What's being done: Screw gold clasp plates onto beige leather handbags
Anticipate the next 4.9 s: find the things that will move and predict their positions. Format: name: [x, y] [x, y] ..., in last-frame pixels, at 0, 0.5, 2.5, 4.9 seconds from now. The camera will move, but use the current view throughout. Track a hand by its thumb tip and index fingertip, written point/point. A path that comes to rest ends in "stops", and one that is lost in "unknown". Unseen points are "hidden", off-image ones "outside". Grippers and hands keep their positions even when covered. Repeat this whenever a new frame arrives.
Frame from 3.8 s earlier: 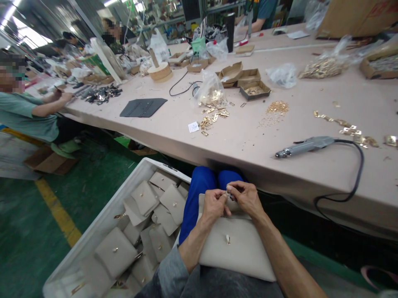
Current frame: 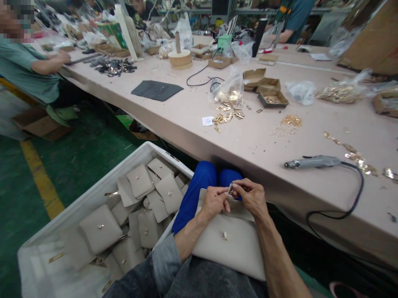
beige leather handbag: [229, 237] [228, 238] [234, 218] hidden
grey electric screwdriver: [313, 162] [313, 162] [316, 157] [329, 145]
right hand: [233, 184]/[232, 184] [231, 185]/[231, 186] [312, 153]/[328, 157] [341, 130]/[341, 140]

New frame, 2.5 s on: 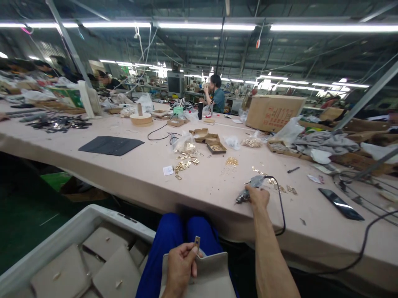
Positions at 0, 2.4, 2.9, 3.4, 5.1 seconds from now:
beige leather handbag: [204, 280] hidden hidden [210, 258] outside
grey electric screwdriver: [251, 188] [257, 176] [258, 176] [260, 177] [217, 226]
gold clasp plate: [197, 242] hidden hidden [198, 236] [197, 251]
right hand: [247, 186]/[256, 187] [257, 167]/[260, 173] [257, 168]/[261, 173] [260, 168]/[265, 173] [197, 225]/[203, 226]

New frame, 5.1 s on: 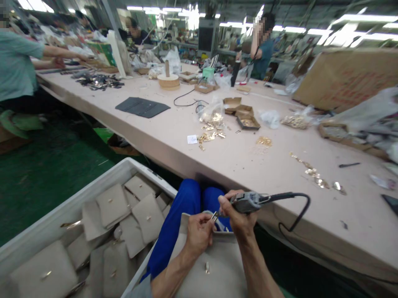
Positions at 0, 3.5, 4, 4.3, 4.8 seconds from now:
beige leather handbag: [210, 263] hidden hidden hidden [218, 243]
grey electric screwdriver: [243, 204] [288, 157] [288, 157] [289, 157] [301, 169]
gold clasp plate: [215, 217] hidden hidden hidden [216, 204]
right hand: [221, 197]/[226, 199] [294, 146]/[294, 153] [292, 146]/[294, 153] [293, 146]/[294, 152] [304, 156]/[307, 160]

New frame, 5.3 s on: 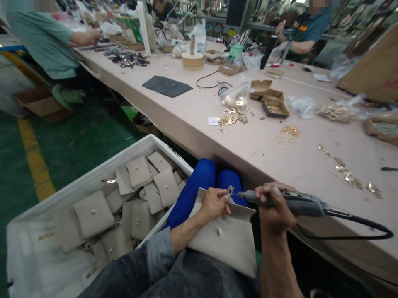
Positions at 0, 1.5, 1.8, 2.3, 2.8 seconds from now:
grey electric screwdriver: [283, 201] [273, 208] [274, 207] [269, 213] hidden
right hand: [272, 190]/[274, 192] [258, 200]/[260, 198] [259, 197]/[261, 196] [248, 203]/[251, 200] unknown

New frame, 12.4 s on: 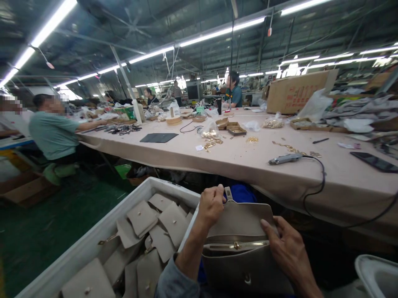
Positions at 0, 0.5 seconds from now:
beige leather handbag: [239, 248] [240, 240]
left hand: [223, 183]/[228, 197] [230, 187]/[232, 190]
right hand: [263, 221]/[264, 223] [255, 210]/[256, 215]

